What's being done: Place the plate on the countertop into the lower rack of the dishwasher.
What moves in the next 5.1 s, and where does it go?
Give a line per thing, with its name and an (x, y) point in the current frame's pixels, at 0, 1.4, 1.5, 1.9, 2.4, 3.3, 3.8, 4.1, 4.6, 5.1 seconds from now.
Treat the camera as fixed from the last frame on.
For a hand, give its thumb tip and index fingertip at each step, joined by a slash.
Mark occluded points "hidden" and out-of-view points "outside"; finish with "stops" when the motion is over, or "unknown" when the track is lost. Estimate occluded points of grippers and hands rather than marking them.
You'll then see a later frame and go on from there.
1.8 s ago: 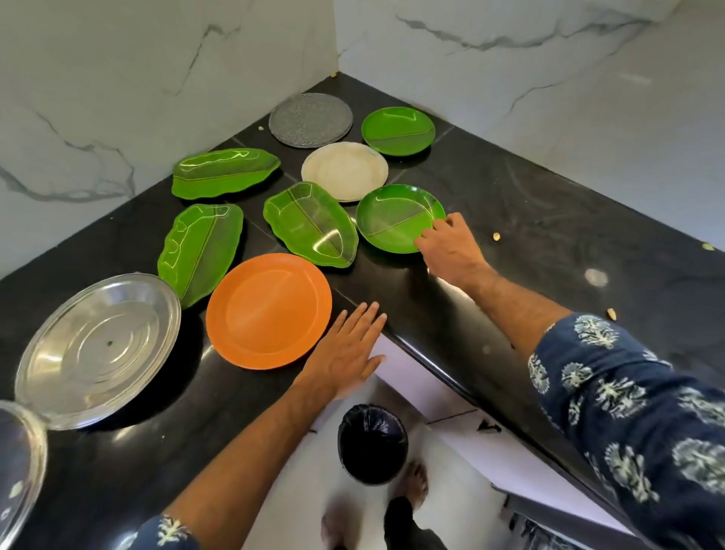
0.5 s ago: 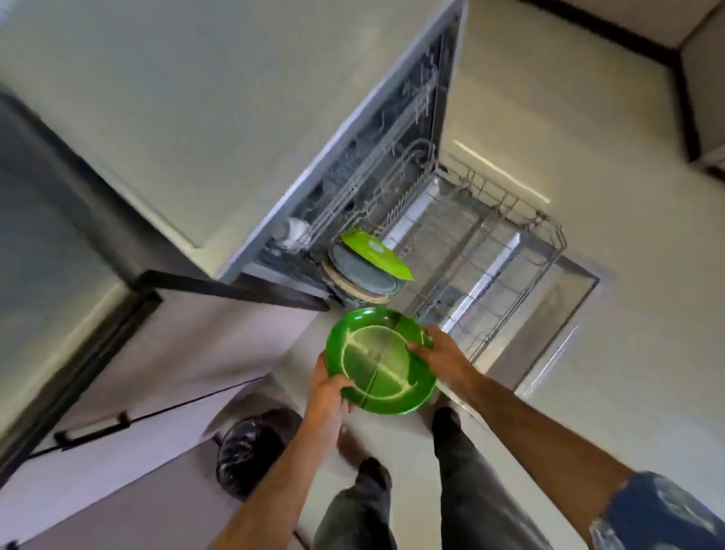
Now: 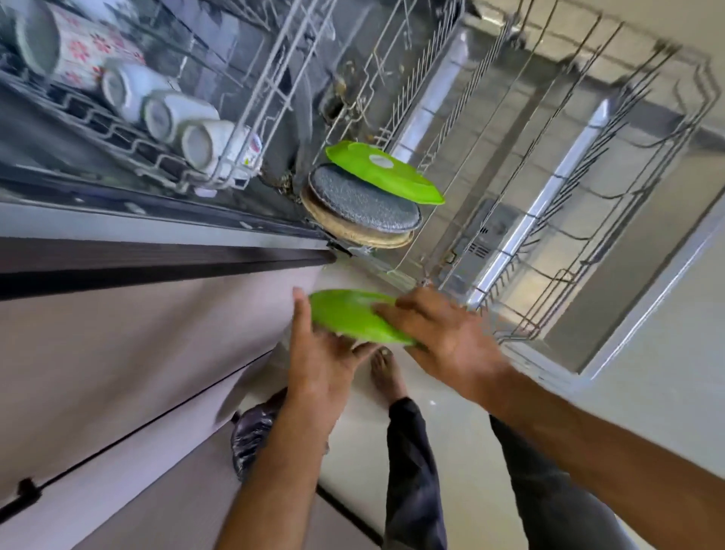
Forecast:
round green plate: (360, 316) (336, 241) (343, 240) (351, 235) (347, 248) stops
left hand: (308, 295)/(346, 301) (325, 237)/(307, 238) (329, 237)/(311, 238) (336, 230)/(314, 241) (330, 240)/(314, 240) outside unknown
right hand: (405, 337)/(379, 301) (374, 228)/(364, 188) (376, 227)/(364, 188) (376, 228)/(362, 186) (368, 252)/(358, 195) outside/(185, 477) unknown

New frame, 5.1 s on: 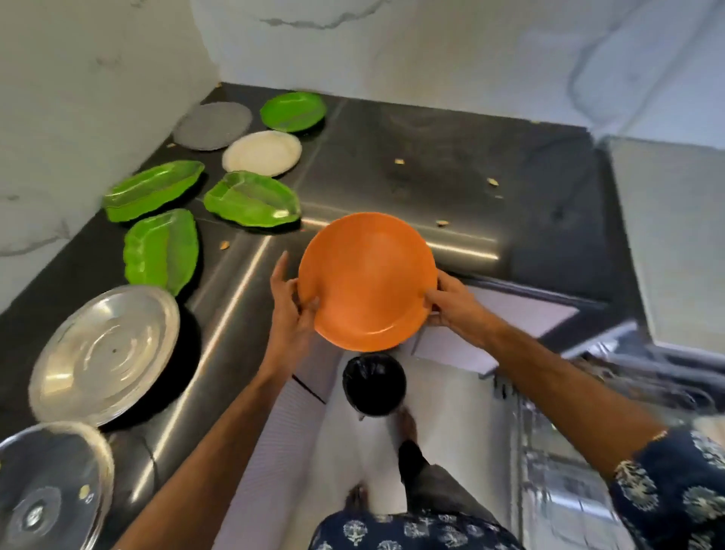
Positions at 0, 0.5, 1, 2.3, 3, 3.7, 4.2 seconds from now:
round orange plate: (367, 280) (688, 488) (667, 460) (607, 408) (601, 407) stops
left hand: (323, 298)/(292, 260) (639, 453)/(633, 425) (685, 456)/(678, 448) (603, 411)/(608, 386) (618, 475)/(613, 425) (300, 347)/(281, 307) (272, 313)/(253, 289)
right hand: (417, 299)/(407, 282) outside/(714, 505) (682, 502)/(685, 476) (605, 445)/(623, 421) (631, 481)/(651, 440) (373, 325)/(365, 280) (289, 221)/(300, 210)

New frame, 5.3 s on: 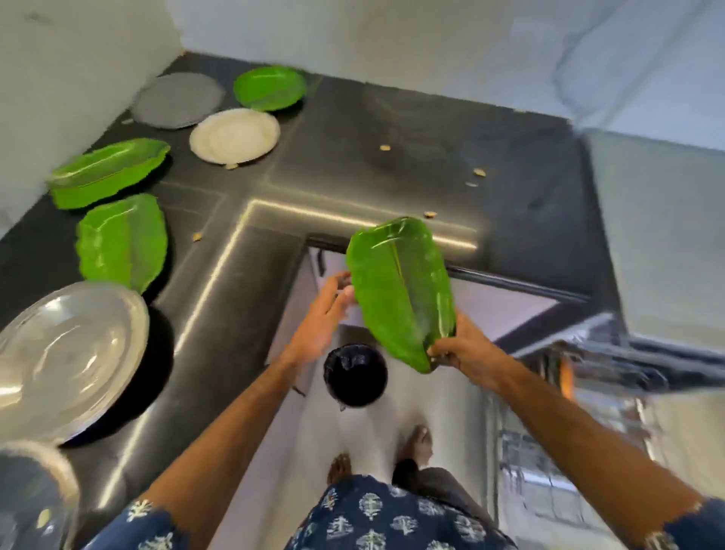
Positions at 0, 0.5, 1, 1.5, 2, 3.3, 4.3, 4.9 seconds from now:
green leaf-shaped plate: (401, 293) (668, 478) (655, 433) (599, 390) (591, 393) (578, 396) stops
left hand: (353, 290)/(359, 283) (578, 428)/(571, 418) (647, 427)/(637, 422) (586, 386)/(587, 375) (585, 391)/(583, 378) (566, 461)/(563, 417) (186, 420)/(156, 389) (184, 416)/(154, 385)
right hand: (432, 357)/(420, 316) (651, 543)/(639, 497) (633, 473)/(635, 443) (586, 421)/(600, 399) (578, 424)/(592, 408) (591, 470)/(609, 428) (182, 330)/(163, 296) (157, 271)/(166, 254)

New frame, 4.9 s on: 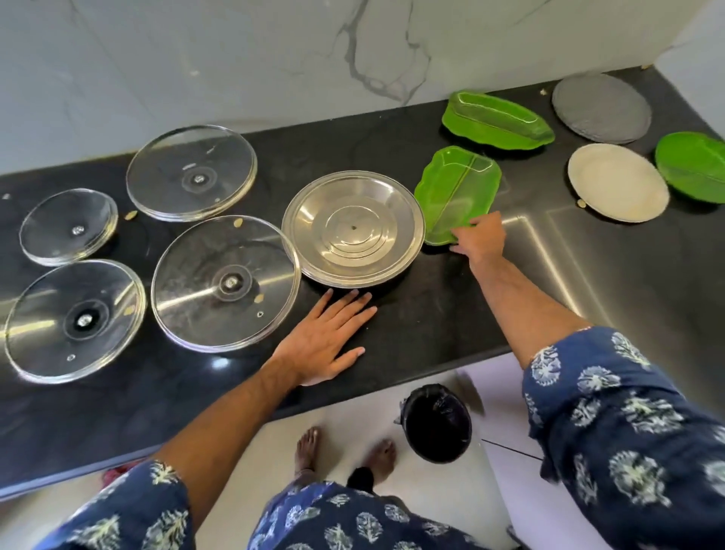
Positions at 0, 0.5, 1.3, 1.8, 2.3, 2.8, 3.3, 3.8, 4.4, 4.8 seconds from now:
green leaf-shaped plate: (457, 194) (515, 255) outside outside outside outside outside outside outside outside
left hand: (363, 346)/(371, 304) (361, 346)/(370, 307) outside outside outside outside outside outside outside outside
right hand: (450, 232)/(467, 226) (539, 294)/(532, 273) outside outside outside outside outside outside outside outside

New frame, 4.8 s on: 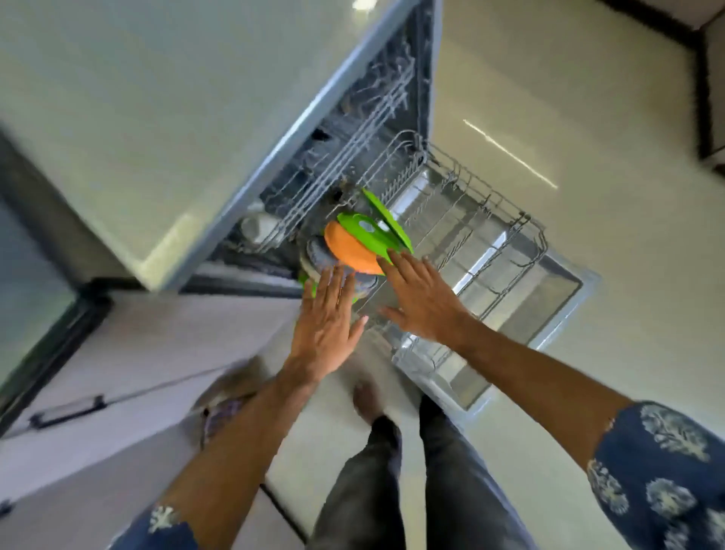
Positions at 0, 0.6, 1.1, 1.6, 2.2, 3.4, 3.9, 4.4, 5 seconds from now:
round steel plate: hidden outside outside outside outside (464, 201) (437, 162) (420, 162) (418, 163)
left hand: (362, 319)/(345, 283) outside outside outside outside (396, 243)/(393, 231) (394, 225)/(390, 208) (392, 223)/(389, 205) (395, 230)/(393, 206)
right hand: (379, 307)/(383, 256) outside outside outside outside (476, 214)/(481, 201) (453, 163)/(451, 155) (432, 161)/(431, 148) (433, 197)/(443, 166)

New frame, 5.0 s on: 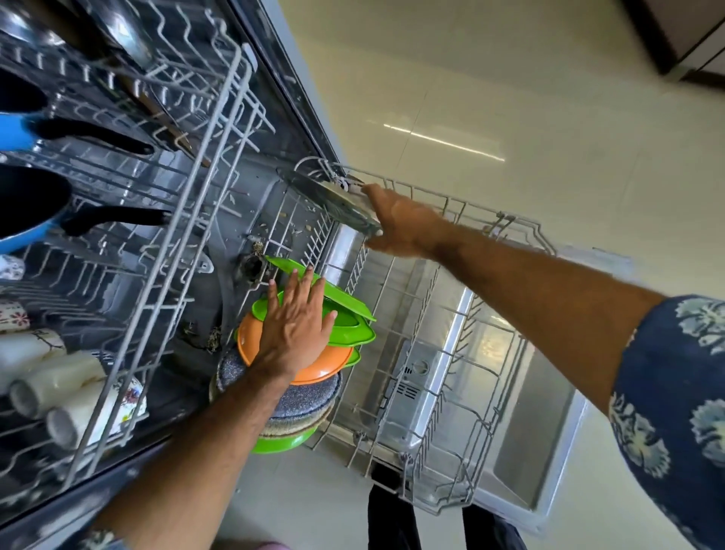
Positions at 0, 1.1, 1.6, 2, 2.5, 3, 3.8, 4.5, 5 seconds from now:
round beige plate: hidden hidden hidden hidden hidden hidden hidden outside (373, 284)

